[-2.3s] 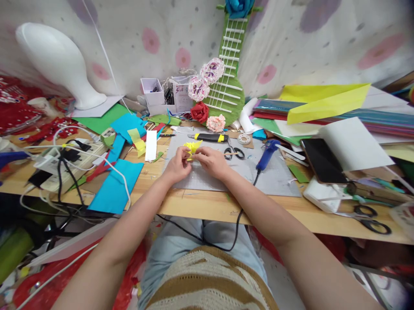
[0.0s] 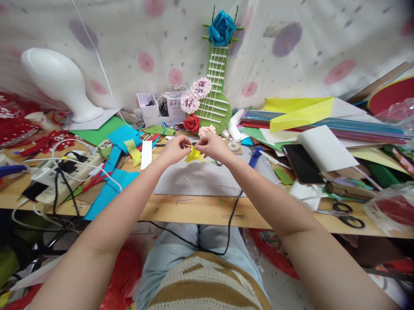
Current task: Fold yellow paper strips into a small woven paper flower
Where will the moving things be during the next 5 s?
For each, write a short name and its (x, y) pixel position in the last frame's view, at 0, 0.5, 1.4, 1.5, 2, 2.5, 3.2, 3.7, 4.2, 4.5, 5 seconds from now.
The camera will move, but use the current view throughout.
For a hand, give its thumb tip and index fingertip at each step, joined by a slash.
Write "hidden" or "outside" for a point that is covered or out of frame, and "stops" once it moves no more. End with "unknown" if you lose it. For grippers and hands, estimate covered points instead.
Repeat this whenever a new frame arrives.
yellow paper flower: (194, 155) (194, 160) (197, 161) (197, 162) (191, 163) (191, 164) (188, 166) (188, 167) (185, 168) stops
left hand: (190, 150)/(191, 146) (193, 154)/(191, 141) (195, 156)/(196, 151) (194, 155)/(194, 150) (186, 156)/(186, 154) (184, 158)/(183, 153) (183, 157)/(182, 158) stops
right hand: (195, 148)/(196, 150) (194, 148)/(196, 152) (200, 153)/(201, 155) (199, 153)/(200, 155) (191, 154)/(191, 156) (188, 155)/(191, 156) (187, 156)/(187, 157) stops

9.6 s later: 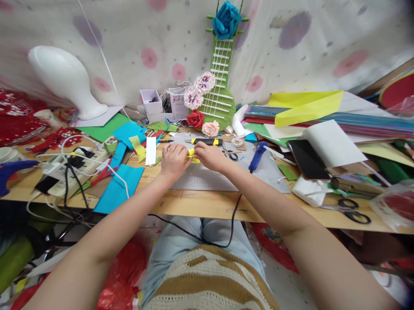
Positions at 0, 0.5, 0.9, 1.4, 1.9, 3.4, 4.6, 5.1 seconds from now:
yellow paper flower: (193, 156) (193, 154) (194, 154) (192, 147) (193, 146) (192, 152) (185, 150) (187, 160)
left hand: (190, 156)/(189, 156) (190, 157)/(189, 156) (189, 156)/(187, 156) (196, 152)/(194, 154) (193, 153)/(192, 155) (187, 153)/(189, 159) (181, 150)/(183, 150) (190, 151)/(189, 158)
right hand: (193, 156)/(194, 155) (194, 157)/(196, 156) (199, 152)/(198, 153) (198, 155)/(197, 155) (197, 155)/(196, 155) (197, 158)/(195, 160) (204, 159)/(203, 160) (209, 157)/(208, 158)

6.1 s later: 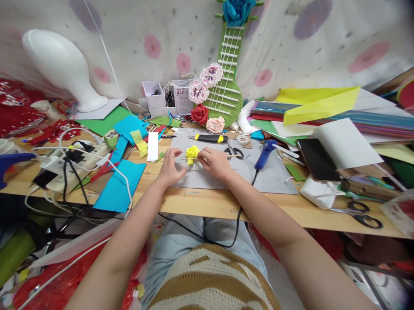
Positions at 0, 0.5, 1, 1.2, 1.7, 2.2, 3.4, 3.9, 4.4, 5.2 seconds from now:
left hand: (185, 167)/(182, 154) (187, 165)/(186, 154) (188, 161)/(188, 158) (189, 162)/(189, 158) (190, 163)/(190, 157) (189, 160)/(191, 153) (195, 161)/(191, 158) (195, 161)/(193, 163) stops

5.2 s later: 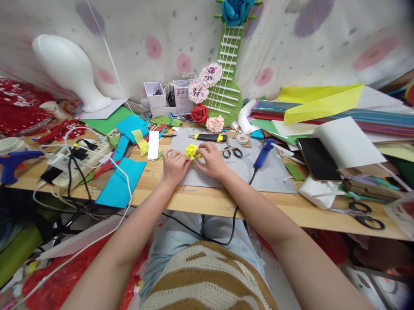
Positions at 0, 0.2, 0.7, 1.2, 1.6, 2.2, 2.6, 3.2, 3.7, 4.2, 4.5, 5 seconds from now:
left hand: (192, 159)/(190, 161) (187, 154)/(183, 158) (189, 156)/(185, 159) (190, 158)/(187, 161) (191, 161)/(190, 162) (193, 161)/(190, 158) (193, 160)/(191, 162) (193, 161)/(192, 162) (193, 161)/(190, 163) (194, 160)/(190, 163) (194, 161)/(192, 162) (196, 154)/(195, 143)

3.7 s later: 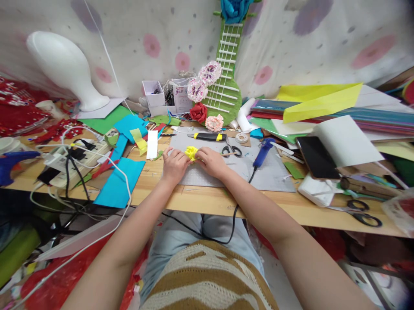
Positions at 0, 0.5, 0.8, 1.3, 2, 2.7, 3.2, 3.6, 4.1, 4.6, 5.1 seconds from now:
left hand: (193, 160)/(189, 163) (193, 160)/(189, 162) (193, 160)/(191, 162) (195, 153)/(194, 143) (196, 156)/(200, 149) (193, 158)/(197, 158) (191, 155)/(199, 157) (192, 154)/(198, 157) (196, 161)/(194, 157) (194, 159)/(192, 160) (195, 160)/(190, 158)

